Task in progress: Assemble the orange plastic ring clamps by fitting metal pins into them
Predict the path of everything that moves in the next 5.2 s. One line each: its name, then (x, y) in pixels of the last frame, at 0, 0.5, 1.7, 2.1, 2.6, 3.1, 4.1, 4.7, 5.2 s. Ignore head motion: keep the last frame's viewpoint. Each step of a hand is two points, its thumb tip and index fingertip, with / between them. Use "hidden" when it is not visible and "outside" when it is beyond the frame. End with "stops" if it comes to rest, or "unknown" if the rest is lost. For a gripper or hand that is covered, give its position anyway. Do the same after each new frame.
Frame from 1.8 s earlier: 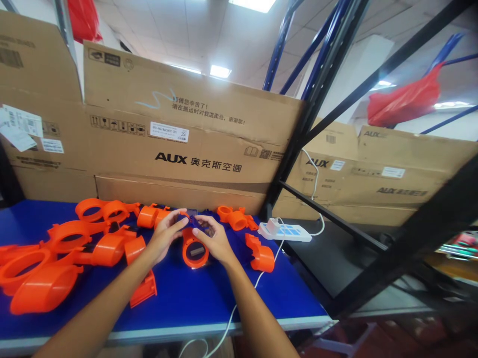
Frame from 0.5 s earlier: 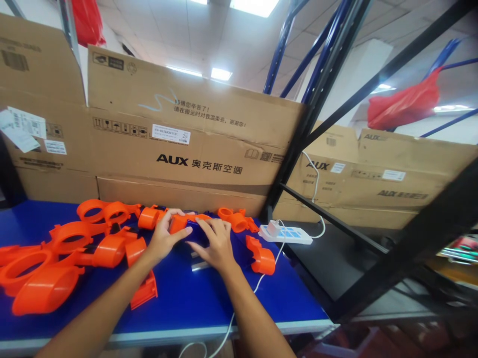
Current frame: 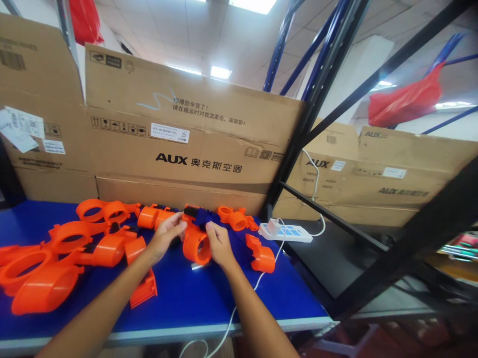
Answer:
orange plastic ring clamp: (195, 242) (188, 229) (195, 219) (152, 250) (117, 264) stops
orange plastic ring clamp: (138, 262) (138, 262) (146, 224) (161, 185) (189, 198) (193, 222) (173, 235) (175, 243) (178, 247)
thin metal strip: hidden (197, 251) (197, 251) (197, 251) (197, 251) (197, 251) (197, 251) (198, 222) (203, 217)
blue plastic plate: (203, 218) (185, 213) (188, 196) hidden hidden hidden hidden hidden hidden
left hand: (185, 223)/(191, 215) (180, 213)/(180, 214) (138, 233)/(144, 218) (163, 183)/(160, 186) (191, 198)/(189, 202) (192, 216)/(187, 216) (173, 213)/(173, 216) (176, 216)/(176, 218) (181, 220)/(181, 220)
right hand: (207, 223)/(201, 231) (201, 225)/(194, 215) (209, 214)/(200, 223) (169, 237)/(160, 266) (150, 265)/(145, 272) (211, 207)/(209, 207) (201, 236)/(201, 236) (201, 224)/(199, 227) (205, 220)/(206, 215)

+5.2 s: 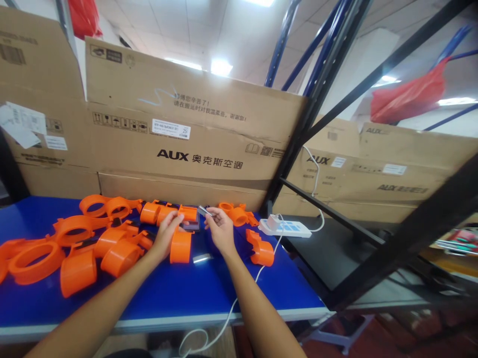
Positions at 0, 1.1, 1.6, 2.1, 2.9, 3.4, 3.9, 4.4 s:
orange plastic ring clamp: (181, 241) (182, 241) (175, 238) (167, 235) (185, 250) (178, 244) stops
thin metal strip: (205, 212) (198, 209) (185, 204) (172, 199) (191, 214) (184, 210) stops
right hand: (207, 215)/(207, 210) (208, 215)/(205, 210) (192, 228)/(188, 219) (176, 259)/(176, 254) (197, 224)/(195, 213) (218, 217)/(217, 208) (215, 224)/(214, 216) (216, 225)/(216, 224)

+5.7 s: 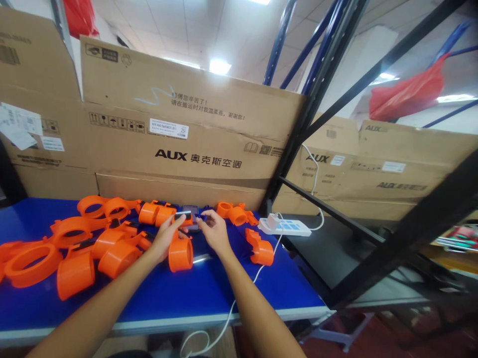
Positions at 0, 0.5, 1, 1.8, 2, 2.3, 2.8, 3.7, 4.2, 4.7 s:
orange plastic ring clamp: (181, 250) (183, 252) (182, 251) (182, 258) (180, 263) (181, 260) (178, 249) (177, 245) (177, 247) (180, 255)
left hand: (185, 216)/(185, 218) (188, 221)/(185, 219) (187, 222)/(183, 219) (195, 234)/(192, 215) (194, 234)/(194, 215) (194, 226)/(194, 218) (181, 215)/(184, 210) (172, 210)/(178, 207) (175, 211)/(181, 208) (183, 217)/(190, 212)
right hand: (198, 219)/(200, 218) (196, 224)/(192, 209) (193, 227)/(189, 210) (196, 221)/(192, 212) (196, 220)/(189, 214) (192, 222)/(193, 217) (202, 214)/(197, 213) (213, 232)/(212, 228) (217, 221)/(217, 224) (221, 211)/(220, 211)

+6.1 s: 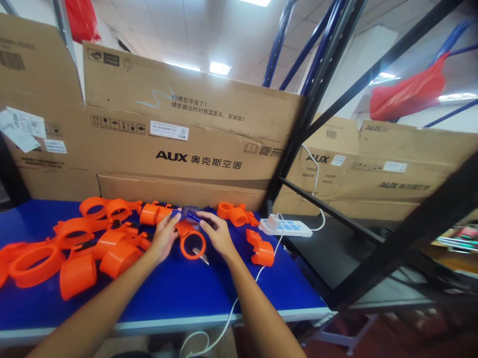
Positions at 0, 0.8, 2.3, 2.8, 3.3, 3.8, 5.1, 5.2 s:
orange plastic ring clamp: (120, 259) (120, 259) (120, 259) (120, 259) (120, 259) (120, 259) (125, 249) (125, 248)
orange plastic ring clamp: (191, 241) (186, 240) (174, 217) (192, 238) (187, 235) (204, 217) (171, 257) (162, 269)
blue plastic plate: (193, 216) (191, 221) (189, 226) (191, 212) (184, 218) (195, 208) hidden hidden
left hand: (180, 215)/(181, 208) (177, 215)/(175, 202) (179, 217)/(173, 206) (179, 216)/(183, 215) (177, 213)/(180, 214) (194, 228)/(193, 214) (144, 237)/(140, 233) (146, 230)/(144, 226)
right hand: (201, 221)/(198, 213) (192, 231)/(191, 215) (191, 236)/(193, 211) (202, 220)/(198, 228) (192, 232)/(190, 215) (211, 211)/(210, 203) (175, 237)/(174, 241) (164, 246)/(165, 250)

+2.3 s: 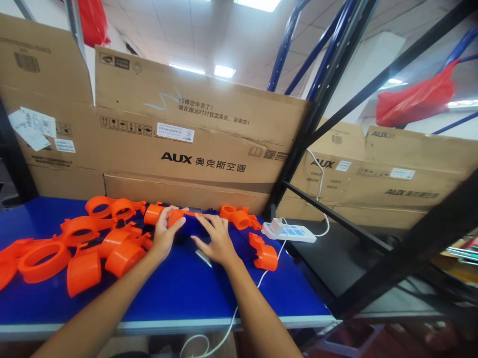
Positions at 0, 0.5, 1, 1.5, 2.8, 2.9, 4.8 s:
orange plastic ring clamp: (125, 257) (125, 257) (125, 257) (125, 257) (130, 248) (130, 248) (116, 237)
orange plastic ring clamp: (178, 218) (196, 239) (190, 237) (207, 219) (173, 257) (164, 268) (147, 266)
blue plastic plate: (193, 228) (195, 213) (188, 220) (198, 209) hidden hidden hidden
left hand: (183, 218)/(177, 208) (183, 218)/(186, 216) (181, 215)/(183, 215) (197, 230)/(196, 216) (147, 237)/(143, 233) (150, 230)/(147, 226) unknown
right hand: (195, 238)/(197, 213) (206, 222)/(202, 230) (195, 234)/(194, 216) (215, 214)/(214, 206) (179, 239)/(177, 242) (168, 247)/(168, 251) (142, 270)/(148, 252)

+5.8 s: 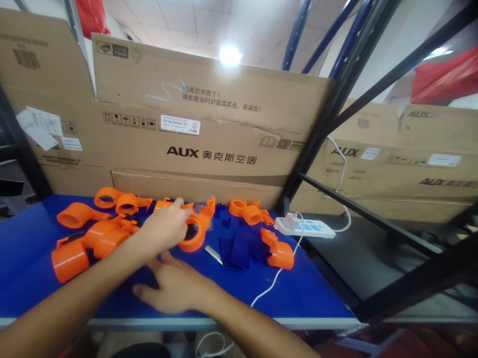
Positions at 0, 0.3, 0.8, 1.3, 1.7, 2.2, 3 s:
orange plastic ring clamp: (194, 231) (193, 265) (193, 271) (207, 266) (214, 253) (199, 239) (199, 252)
orange plastic ring clamp: hidden hidden (173, 250) (149, 250) (140, 264) stops
left hand: (182, 220)/(190, 216) (181, 251)/(190, 246) (184, 260)/(178, 248) (159, 249)/(169, 238) (183, 246)/(188, 224) (201, 211)/(201, 213) (201, 221)/(200, 227)

